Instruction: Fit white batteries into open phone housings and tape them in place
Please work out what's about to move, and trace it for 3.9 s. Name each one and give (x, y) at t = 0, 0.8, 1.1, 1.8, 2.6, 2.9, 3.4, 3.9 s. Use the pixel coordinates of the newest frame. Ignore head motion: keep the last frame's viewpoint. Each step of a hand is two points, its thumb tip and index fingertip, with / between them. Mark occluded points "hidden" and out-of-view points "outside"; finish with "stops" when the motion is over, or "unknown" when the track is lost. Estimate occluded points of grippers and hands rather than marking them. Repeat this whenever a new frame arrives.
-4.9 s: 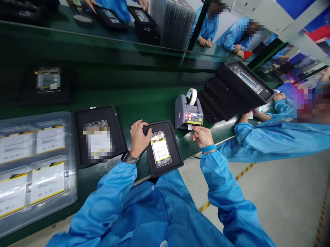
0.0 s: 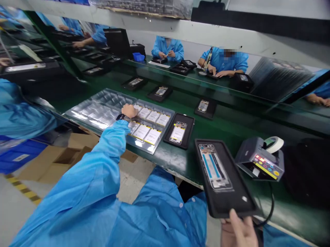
black tray: (224, 177) (214, 163) (217, 163) (219, 161) stops
open phone housing: (214, 167) (209, 158) (208, 159) (209, 161) (214, 161) (213, 163) (208, 164) (205, 171)
white battery: hidden (142, 131) (145, 131) (210, 161) (212, 162) (213, 165) (210, 163) (207, 172)
left hand: (140, 108)/(136, 108) (154, 136)/(147, 135) (154, 133)/(147, 134) (213, 159)/(202, 155) (215, 161)/(206, 156) (212, 160)/(207, 157) (211, 160)/(202, 155) (213, 166)/(206, 166)
right hand: (234, 209)/(234, 203) (212, 192)/(215, 198) (219, 173)/(220, 173) (218, 165)/(219, 163) (219, 167)/(220, 168) (219, 170)/(219, 170) (210, 171)/(213, 170) (217, 168)/(216, 166)

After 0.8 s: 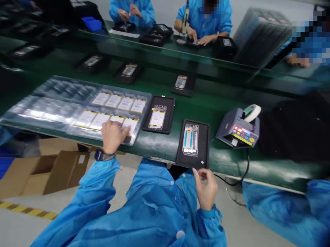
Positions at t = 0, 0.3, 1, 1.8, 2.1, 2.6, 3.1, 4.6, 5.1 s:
open phone housing: (191, 139) (191, 139) (193, 141) (197, 140) (197, 142) (192, 144) (190, 151) (188, 163) (185, 157)
white battery: (114, 123) (118, 123) (191, 142) (194, 143) (195, 145) (191, 145) (188, 154) (186, 168) (185, 158)
left hand: (130, 126)/(122, 127) (130, 124)/(122, 126) (194, 140)/(185, 137) (196, 141)/(188, 138) (193, 141)/(188, 138) (191, 141)/(183, 137) (193, 148)/(188, 147) (192, 158)/(190, 157) (190, 148)/(187, 149)
right hand: (195, 170)/(198, 174) (202, 151)/(203, 151) (201, 143)/(202, 141) (200, 146)/(202, 147) (199, 149)/(201, 149) (191, 153)/(195, 150) (196, 149)/(197, 146) (195, 157)/(195, 157) (219, 148)/(217, 151)

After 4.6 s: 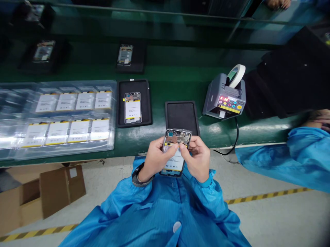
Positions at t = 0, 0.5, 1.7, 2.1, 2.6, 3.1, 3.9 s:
open phone housing: (175, 152) (174, 145) (168, 134) (170, 130) (169, 129) (168, 129) (177, 131)
white battery: (174, 158) (173, 146) (168, 135) (172, 133) (170, 132) (171, 131) (178, 133)
piece of white tape: (222, 115) (222, 115) (217, 121) (177, 146) (176, 146) (176, 145) hidden
left hand: (179, 146)/(177, 144) (176, 135)/(174, 135) (167, 123)/(168, 125) (168, 122)/(171, 122) (166, 121)/(169, 121) (167, 122)/(170, 122) (179, 131)/(176, 120)
right hand: (181, 144)/(182, 144) (206, 126)/(205, 129) (215, 125)/(215, 127) (177, 144)/(179, 147) (177, 143)/(179, 147) (177, 143)/(179, 147) (181, 134)/(182, 133)

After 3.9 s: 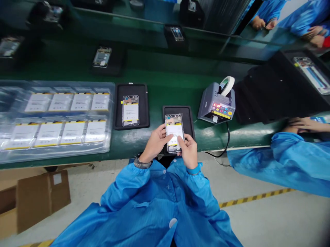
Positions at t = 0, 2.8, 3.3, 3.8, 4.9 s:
open phone housing: (175, 133) (133, 57) stops
black tray: (310, 77) hidden (190, 131) (174, 130) (174, 130)
open phone housing: (312, 74) hidden (187, 127) (171, 133) (172, 131)
white battery: hidden (73, 134) (52, 133) hidden (172, 134)
left hand: (176, 134)/(173, 124) (80, 130)/(72, 130) (73, 129)/(63, 135) unknown

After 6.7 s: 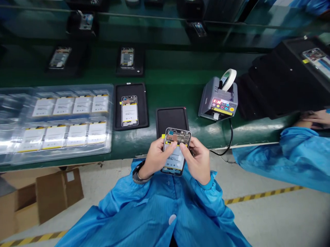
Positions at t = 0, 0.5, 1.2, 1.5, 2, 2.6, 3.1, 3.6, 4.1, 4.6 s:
open phone housing: (175, 151) (174, 152) (173, 154) (172, 151) (166, 144) (160, 140) (161, 130) stops
white battery: (174, 158) (173, 159) (172, 161) (171, 157) (166, 147) (161, 142) (162, 132) stops
piece of white tape: (216, 116) (216, 116) (216, 116) (216, 116) (216, 116) (217, 116) (175, 141) (172, 143) (171, 143) hidden
left hand: (178, 143)/(177, 142) (179, 146)/(176, 145) (176, 146)/(175, 145) (176, 141)/(173, 142) (169, 132)/(167, 134) (163, 127)/(162, 130) (165, 127)/(160, 122) stops
right hand: (181, 144)/(178, 138) (180, 146)/(179, 139) (178, 146)/(178, 145) (175, 142)/(175, 142) (220, 116)/(218, 122) (218, 117)/(218, 122) (177, 143)/(177, 146) (173, 143)/(173, 146) (171, 142)/(172, 146) (176, 137)/(180, 135)

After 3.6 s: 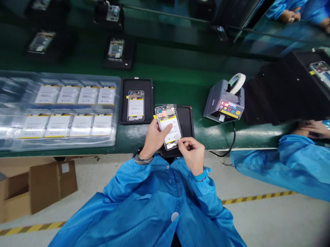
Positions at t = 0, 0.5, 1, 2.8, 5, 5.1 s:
black tray: (177, 130) (177, 130) (177, 130) (178, 58) (158, 56) (158, 56)
open phone housing: (169, 127) (169, 127) (170, 128) (181, 52) (160, 52) (160, 52)
black tray: (316, 75) (316, 75) (316, 75) outside (180, 128) (182, 128)
open phone housing: (322, 73) (322, 73) (322, 73) outside (181, 128) (184, 129)
left hand: (174, 124)/(167, 119) (175, 123)/(168, 118) (174, 124)/(169, 119) (172, 78)/(167, 72) unknown
right hand: (179, 141)/(179, 143) (177, 140)/(178, 144) (184, 135)/(186, 134) outside (196, 139)/(196, 140) (194, 137)/(194, 138)

